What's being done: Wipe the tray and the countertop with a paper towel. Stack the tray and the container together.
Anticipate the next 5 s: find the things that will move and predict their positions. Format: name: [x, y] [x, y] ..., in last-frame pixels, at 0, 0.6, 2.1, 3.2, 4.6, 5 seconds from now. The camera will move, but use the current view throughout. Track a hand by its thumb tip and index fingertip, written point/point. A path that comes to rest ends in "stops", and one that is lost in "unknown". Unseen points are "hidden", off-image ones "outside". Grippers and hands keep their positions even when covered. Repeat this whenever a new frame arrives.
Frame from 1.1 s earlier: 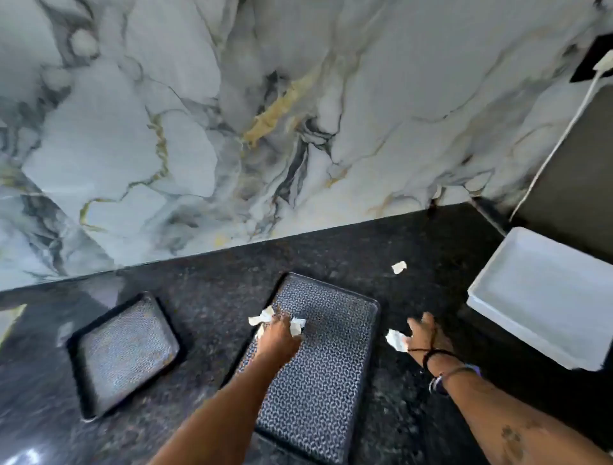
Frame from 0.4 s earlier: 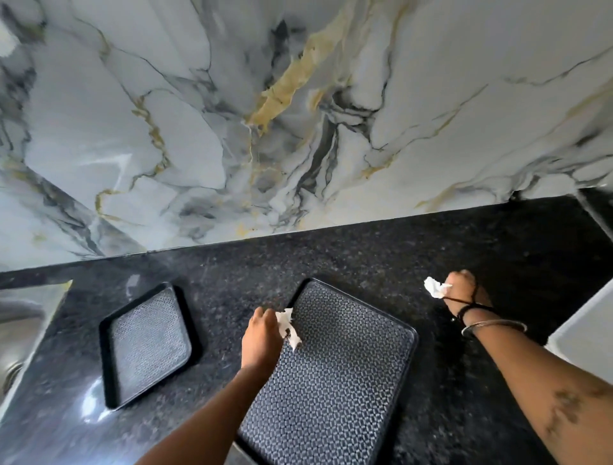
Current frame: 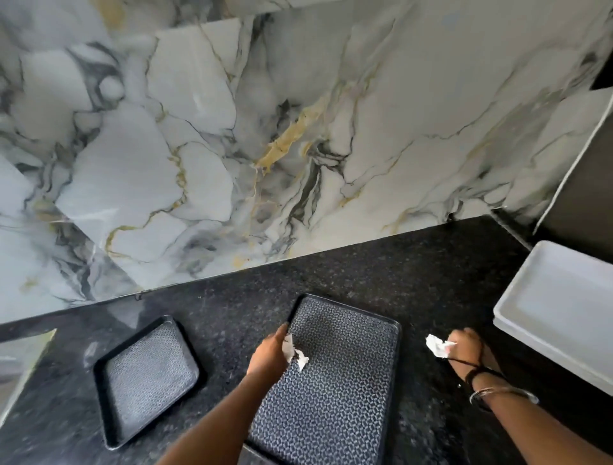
large black patterned tray: [328, 385] [328, 385] [326, 384] [356, 433] [358, 441] [358, 441]
small black patterned tray: [147, 380] [147, 380] [147, 380] [147, 380] [238, 320] [354, 407]
white rectangular plastic container: [563, 309] [563, 309] [563, 309] [572, 304] [359, 419] [360, 414]
crumpled white paper towel: [293, 352] [356, 377] hidden hidden hidden hidden
crumpled white paper towel: [439, 346] [472, 444] hidden hidden hidden hidden
left hand: [288, 354]/[287, 330] [357, 381]/[354, 380] [295, 457]/outside [281, 371]/[261, 366] [224, 375]/[225, 385] [292, 422]/[283, 415]
right hand: [427, 338]/[450, 356] [486, 454]/outside [405, 370]/[413, 337] [518, 337]/[527, 337] [382, 343]/[394, 328] [412, 408]/[411, 406]

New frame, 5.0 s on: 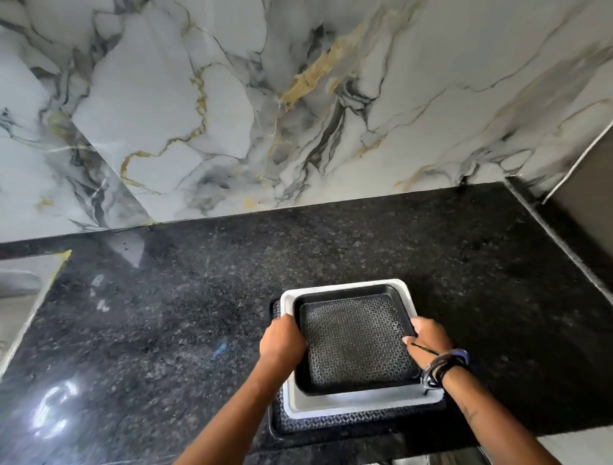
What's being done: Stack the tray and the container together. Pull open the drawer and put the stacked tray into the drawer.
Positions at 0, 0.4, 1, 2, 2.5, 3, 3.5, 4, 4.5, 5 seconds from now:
large black patterned tray: [354, 364] [354, 364] [354, 364] [354, 364] [354, 364] outside outside outside outside outside
small black patterned tray: [352, 338] [348, 347] [357, 334] [357, 334] [357, 334] [339, 412] outside outside outside outside
white rectangular plastic container: [356, 347] [356, 347] [356, 347] [356, 347] [356, 347] [347, 427] outside outside outside outside
left hand: [299, 342]/[291, 337] [307, 345]/[304, 346] [250, 438]/[220, 386] [249, 421]/[214, 372] [277, 356]/[252, 369] [259, 448]/[256, 464] outside outside outside outside
right hand: [407, 340]/[407, 338] [395, 355]/[400, 343] outside outside [434, 364]/[453, 372] [434, 442]/[444, 435] outside outside outside outside

